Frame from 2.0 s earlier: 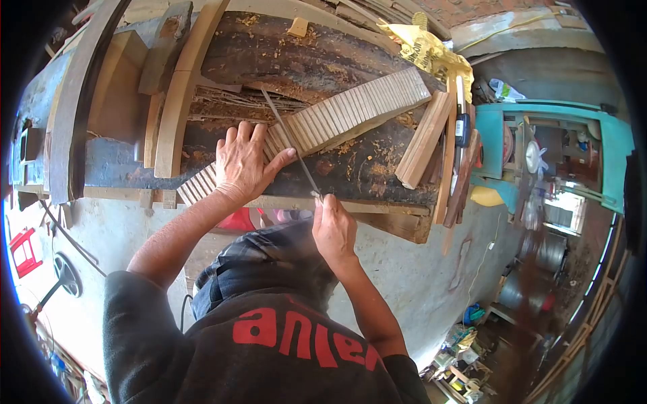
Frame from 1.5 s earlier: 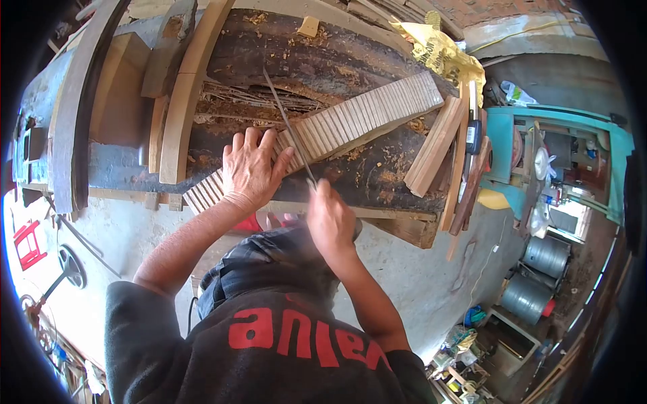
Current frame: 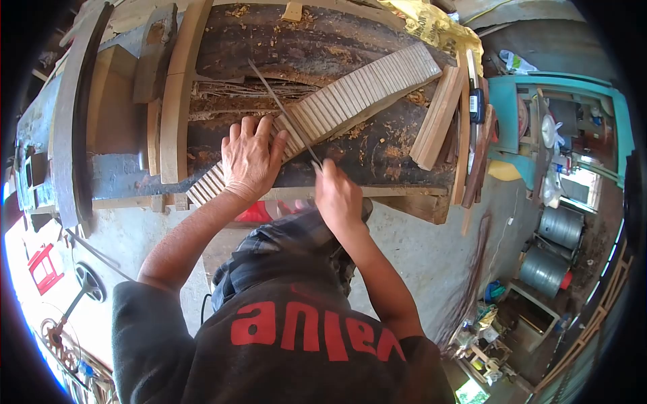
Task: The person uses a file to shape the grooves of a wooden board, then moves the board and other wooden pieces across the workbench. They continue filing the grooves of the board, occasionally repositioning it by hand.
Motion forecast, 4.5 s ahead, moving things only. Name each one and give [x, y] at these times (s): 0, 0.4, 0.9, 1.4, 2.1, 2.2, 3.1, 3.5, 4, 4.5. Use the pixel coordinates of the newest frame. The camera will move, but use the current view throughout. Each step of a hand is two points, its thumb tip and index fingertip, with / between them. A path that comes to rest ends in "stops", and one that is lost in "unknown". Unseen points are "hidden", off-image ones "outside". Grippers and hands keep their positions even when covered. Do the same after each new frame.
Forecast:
long metal hand file: [286, 114] [302, 137] [301, 138] [289, 118] [299, 136] [286, 113] [294, 129] [279, 104] [284, 117] [295, 133]
right hand: [320, 174]/[327, 175] [329, 199]/[335, 199] [332, 193]/[339, 192] [323, 180]/[328, 179] [330, 194]/[337, 193] [318, 173]/[326, 174] [327, 186]/[335, 188] [316, 161]/[321, 162] [318, 169]/[323, 170] [337, 193]/[338, 191]

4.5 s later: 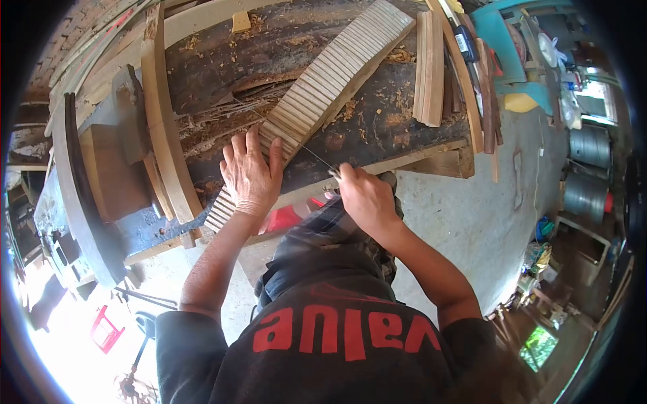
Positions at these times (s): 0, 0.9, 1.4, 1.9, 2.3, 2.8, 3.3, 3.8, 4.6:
long metal hand file: [285, 136] [313, 126] [293, 124] [297, 128] [299, 128] [325, 120] [293, 118] [301, 120] [301, 118]
curved grooved wooden board: [297, 112] [293, 115] [285, 121] stops
right hand: [346, 180]/[347, 178] [357, 186]/[365, 186] [342, 176]/[351, 174] [341, 172]/[349, 171] [350, 173]/[356, 170] [362, 181]/[368, 181] [342, 169]/[351, 168] stops

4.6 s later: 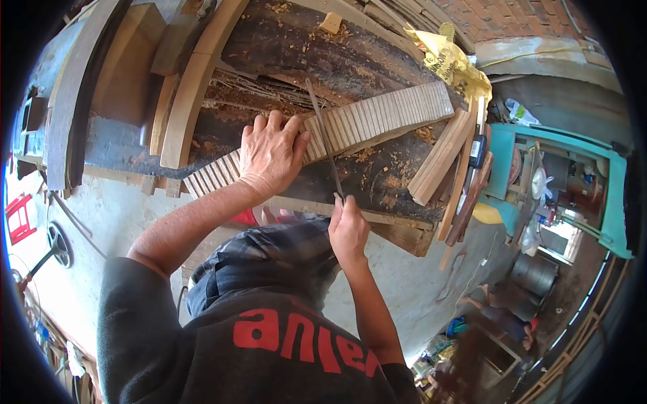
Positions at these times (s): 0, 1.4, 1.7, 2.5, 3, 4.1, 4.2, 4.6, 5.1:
long metal hand file: [326, 137] [312, 104] [322, 138] [324, 143] [318, 128] [318, 128] [323, 144] stops
curved grooved wooden board: [321, 134] [334, 131] [331, 132] [333, 130] stops
right hand: [336, 204]/[344, 205] [328, 171]/[336, 172] [336, 195]/[343, 194] [340, 204]/[347, 198] [336, 193]/[342, 191] [338, 196]/[344, 196] [339, 201]/[345, 201] [341, 207]/[348, 203] [337, 206]/[344, 204]

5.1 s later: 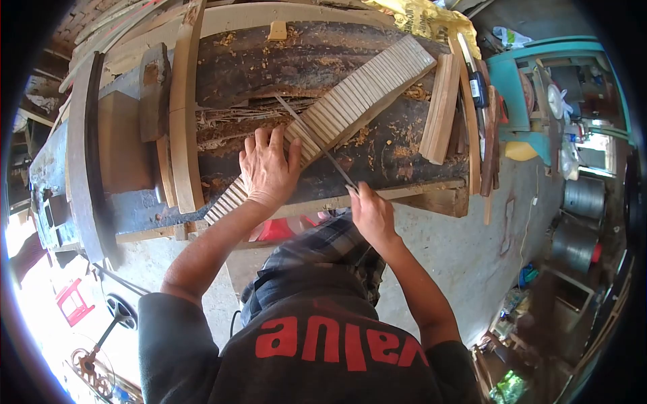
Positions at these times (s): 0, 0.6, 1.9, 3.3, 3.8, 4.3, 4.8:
long metal hand file: [317, 142] [317, 145] [311, 140] [348, 184] [396, 223] [389, 149] [347, 140]
curved grooved wooden board: [317, 125] [323, 122] [325, 120] [321, 123] [323, 122] [333, 113] [335, 127]
left hand: [296, 143]/[279, 126] [308, 148]/[283, 123] [313, 147]/[283, 123] [312, 144]/[280, 121] [318, 150]/[283, 120] [303, 138]/[278, 125] [307, 150]/[288, 146]
right hand: [351, 194]/[358, 191] [354, 193]/[363, 195] [347, 195]/[358, 196] [379, 231]/[385, 230] [395, 271]/[396, 270] [405, 212]/[406, 212] [383, 196]/[387, 196]

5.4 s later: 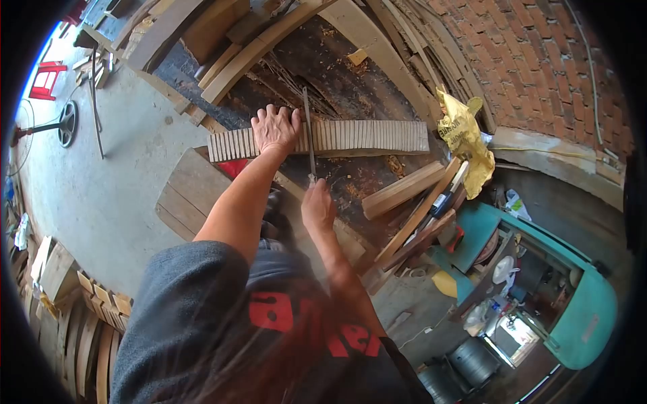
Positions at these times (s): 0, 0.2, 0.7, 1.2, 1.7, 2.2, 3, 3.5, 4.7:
long metal hand file: [309, 136] [308, 141] [308, 130] [307, 122] [307, 117] [309, 136] [309, 140] [307, 129] [309, 142]
right hand: [310, 185]/[316, 187] [308, 190]/[314, 192] [310, 179]/[316, 181] [307, 171]/[312, 175] [309, 165]/[312, 168] [309, 184]/[313, 188] [308, 184]/[314, 188] [306, 178]/[311, 181] [306, 187]/[312, 190]

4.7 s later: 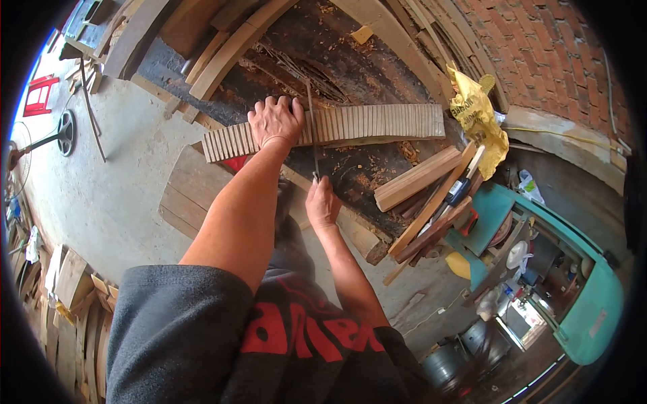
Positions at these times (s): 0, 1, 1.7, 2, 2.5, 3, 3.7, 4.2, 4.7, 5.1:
long metal hand file: [313, 131] [310, 119] [310, 99] [322, 170] [323, 129] [317, 115] [314, 99] [315, 117] [318, 127] [318, 130]
right hand: [313, 181]/[320, 183] [312, 172]/[320, 172] [310, 152]/[318, 157] [322, 218]/[328, 216] [323, 181]/[330, 185] [317, 170]/[325, 174] [315, 150]/[323, 154] [318, 170]/[324, 173] [315, 177]/[324, 180] [318, 178]/[325, 181]

